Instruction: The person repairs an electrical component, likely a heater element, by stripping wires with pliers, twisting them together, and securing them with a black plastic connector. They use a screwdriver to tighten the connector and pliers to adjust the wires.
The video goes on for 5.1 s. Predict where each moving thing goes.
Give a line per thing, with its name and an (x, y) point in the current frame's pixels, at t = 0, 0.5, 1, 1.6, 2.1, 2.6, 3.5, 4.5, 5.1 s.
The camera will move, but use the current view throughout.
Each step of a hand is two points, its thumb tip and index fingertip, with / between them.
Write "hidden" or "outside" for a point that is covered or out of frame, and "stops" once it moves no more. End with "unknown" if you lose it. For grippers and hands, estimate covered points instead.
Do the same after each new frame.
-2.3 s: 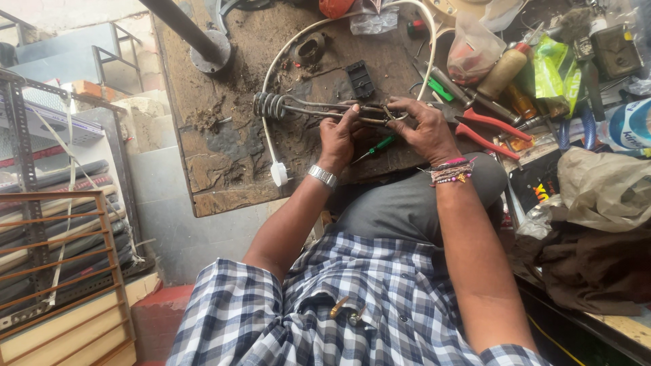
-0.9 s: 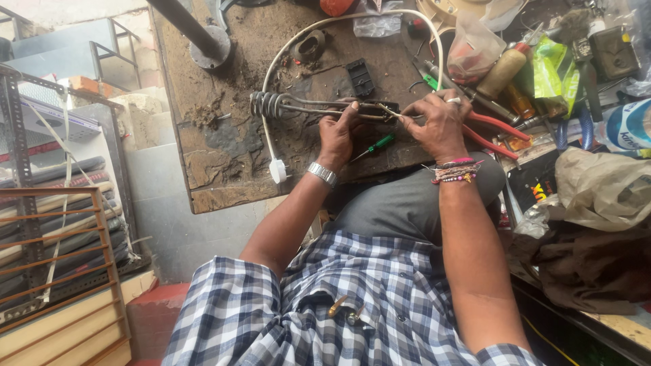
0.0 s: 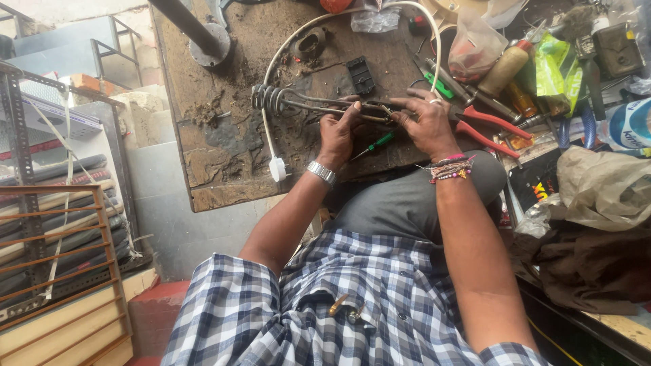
right hand: (393, 116)/(395, 99) (392, 114)/(394, 104) (396, 114)/(397, 100) (401, 111)/(398, 101) (395, 127)/(393, 104) (392, 112)/(393, 110) (387, 121)/(388, 111) (392, 117)/(395, 113) (400, 120)/(404, 93)

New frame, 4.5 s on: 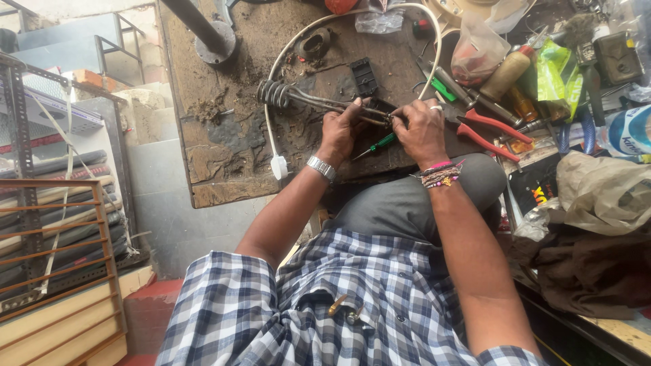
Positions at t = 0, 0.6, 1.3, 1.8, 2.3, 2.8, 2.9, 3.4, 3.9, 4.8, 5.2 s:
black plastic connector housing half: (378, 110) (380, 110) (377, 134) (377, 134) (379, 128) (387, 119) (388, 120) (392, 118) (402, 113) (388, 118) (393, 119)
left hand: (357, 100)/(366, 101) (357, 101)/(363, 104) (362, 117)/(362, 96) (346, 95)/(358, 93) (340, 87)/(354, 84) (340, 87)/(351, 85) (342, 87)/(352, 85) (343, 87)/(354, 88) (354, 91)/(357, 93) (352, 96)/(352, 95) (354, 93)/(355, 98)
right hand: (393, 120)/(396, 116) (400, 123)/(405, 96) (400, 124)/(402, 101) (378, 158)/(383, 147) (370, 138)/(400, 125) (376, 125)/(401, 107) (374, 123)/(404, 103) (380, 126)/(408, 83) (388, 123)/(429, 75) (379, 130)/(386, 90) (385, 133)/(397, 88)

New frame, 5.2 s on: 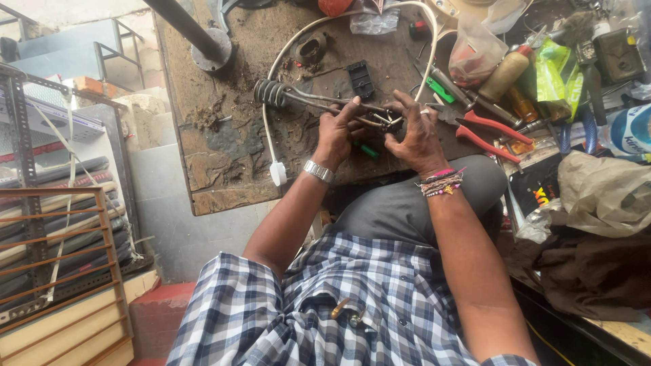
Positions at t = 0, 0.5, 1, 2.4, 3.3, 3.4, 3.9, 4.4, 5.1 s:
black plastic connector housing half: (394, 124) (387, 123) (381, 119) (374, 113) (378, 110) (378, 111) (381, 116) stops
left hand: (355, 98)/(356, 103) (363, 108)/(364, 104) (361, 105)/(363, 102) (357, 103)/(357, 96) (358, 102)/(357, 95) (358, 103)/(357, 95) (361, 109)/(362, 98) stops
right hand: (387, 138)/(397, 93) (385, 135)/(390, 97) (377, 133)/(379, 106) (386, 121)/(376, 111) (417, 109)/(414, 101) (413, 111)/(413, 101) (393, 118)/(396, 107) (392, 122)/(395, 111) (392, 131)/(390, 124)

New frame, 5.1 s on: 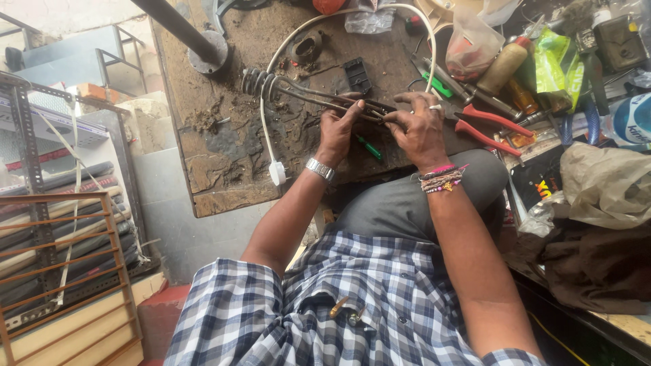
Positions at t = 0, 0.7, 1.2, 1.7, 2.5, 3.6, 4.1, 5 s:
right hand: (389, 126)/(387, 120) (401, 118)/(398, 113) (390, 125)/(390, 119) (399, 124)/(391, 116) (394, 120)/(394, 111) (382, 131)/(383, 116) (379, 128)/(381, 116) (382, 122)/(385, 115)

